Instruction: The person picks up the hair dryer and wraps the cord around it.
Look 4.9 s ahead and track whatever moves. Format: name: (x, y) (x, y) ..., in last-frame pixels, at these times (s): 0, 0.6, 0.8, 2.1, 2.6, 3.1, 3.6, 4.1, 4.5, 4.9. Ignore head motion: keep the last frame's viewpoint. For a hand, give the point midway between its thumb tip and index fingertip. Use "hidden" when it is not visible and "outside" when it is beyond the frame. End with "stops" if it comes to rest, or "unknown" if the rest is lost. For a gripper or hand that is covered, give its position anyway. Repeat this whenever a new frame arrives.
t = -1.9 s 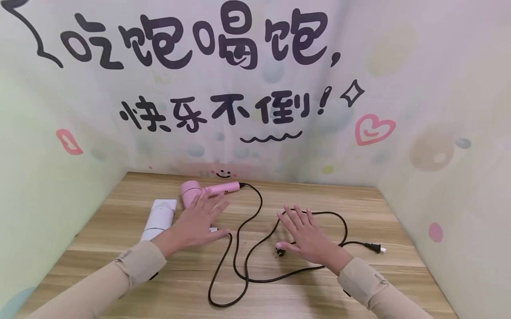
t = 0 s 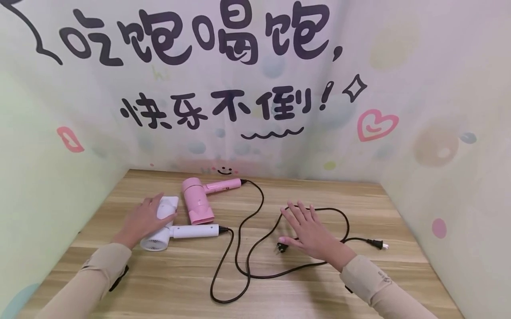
white hair dryer with black cord: (163, 229) (163, 228) (163, 227) (182, 206) (196, 197) (209, 203) (203, 201) (208, 204) (216, 206) (226, 208)
left hand: (169, 204) (166, 216) (165, 215) (178, 186) (200, 185) (209, 186) (209, 196) (219, 191) (222, 198) (231, 201)

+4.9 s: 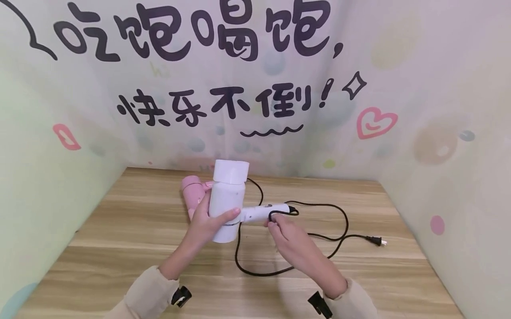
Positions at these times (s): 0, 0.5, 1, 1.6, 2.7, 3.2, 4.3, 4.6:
white hair dryer with black cord: (230, 206) (235, 207) (231, 211) (231, 208) (237, 215) (242, 219) (247, 215) (245, 211)
left hand: (232, 199) (234, 201) (233, 204) (232, 204) (236, 207) (243, 211) (245, 207) (242, 203)
right hand: (267, 224) (250, 226) (245, 227) (248, 235) (265, 234) (270, 226) (269, 227) (270, 234)

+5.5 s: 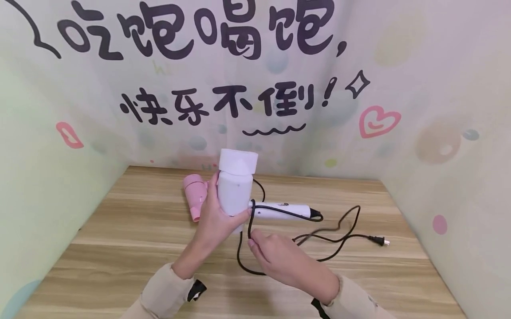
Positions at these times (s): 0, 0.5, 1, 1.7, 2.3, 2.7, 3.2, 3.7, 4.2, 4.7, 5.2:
white hair dryer with black cord: (238, 198) (232, 198) (237, 202) (240, 207) (245, 211) (243, 216) (251, 220) (240, 213) (230, 196) (230, 193) (233, 197)
left hand: (235, 190) (230, 190) (235, 193) (239, 197) (245, 198) (244, 203) (252, 207) (242, 202) (229, 185) (228, 183) (234, 190)
right hand: (252, 244) (255, 236) (252, 232) (259, 217) (270, 227) (280, 217) (278, 217) (280, 222) (270, 232) (255, 239) (255, 234)

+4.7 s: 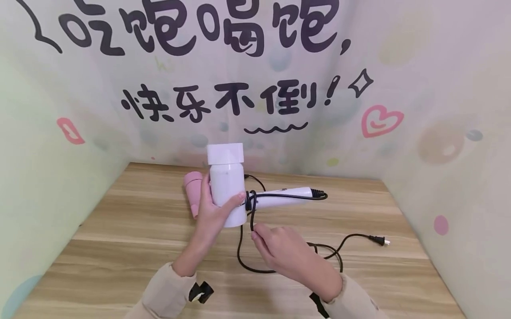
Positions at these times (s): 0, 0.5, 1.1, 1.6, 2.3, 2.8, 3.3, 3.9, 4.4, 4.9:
white hair dryer with black cord: (232, 191) (234, 195) (240, 203) (247, 211) (249, 219) (254, 227) (248, 222) (242, 212) (240, 209) (237, 205)
left hand: (229, 182) (236, 189) (242, 197) (248, 201) (250, 211) (254, 221) (248, 220) (243, 208) (240, 204) (238, 197)
right hand: (256, 238) (256, 232) (257, 225) (268, 229) (272, 229) (279, 227) (278, 220) (273, 233) (267, 241) (258, 248)

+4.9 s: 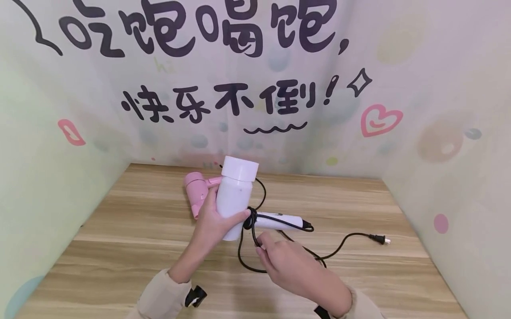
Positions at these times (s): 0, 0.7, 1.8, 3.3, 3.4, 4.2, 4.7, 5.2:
white hair dryer with black cord: (236, 205) (233, 205) (238, 214) (243, 222) (242, 221) (231, 202) (231, 197) (232, 197)
left hand: (237, 197) (234, 196) (238, 207) (244, 219) (243, 217) (230, 195) (231, 191) (231, 190)
right hand: (258, 248) (257, 242) (262, 233) (273, 220) (273, 220) (271, 229) (252, 234) (245, 234)

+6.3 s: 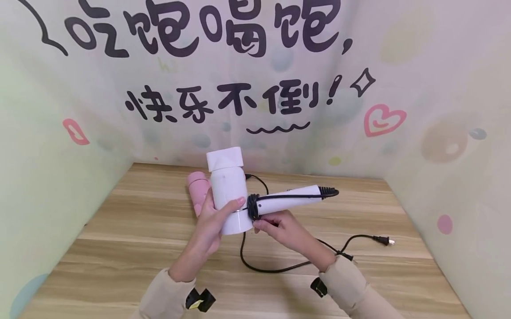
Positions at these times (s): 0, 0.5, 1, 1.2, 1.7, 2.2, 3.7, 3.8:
white hair dryer with black cord: (234, 198) (240, 203) (240, 207) (244, 212) (249, 220) (248, 219) (237, 204) (236, 203)
left hand: (235, 190) (239, 195) (243, 200) (247, 204) (250, 214) (248, 212) (236, 195) (235, 195)
right hand: (254, 227) (254, 225) (262, 227) (266, 225) (274, 216) (272, 214) (250, 235) (250, 237)

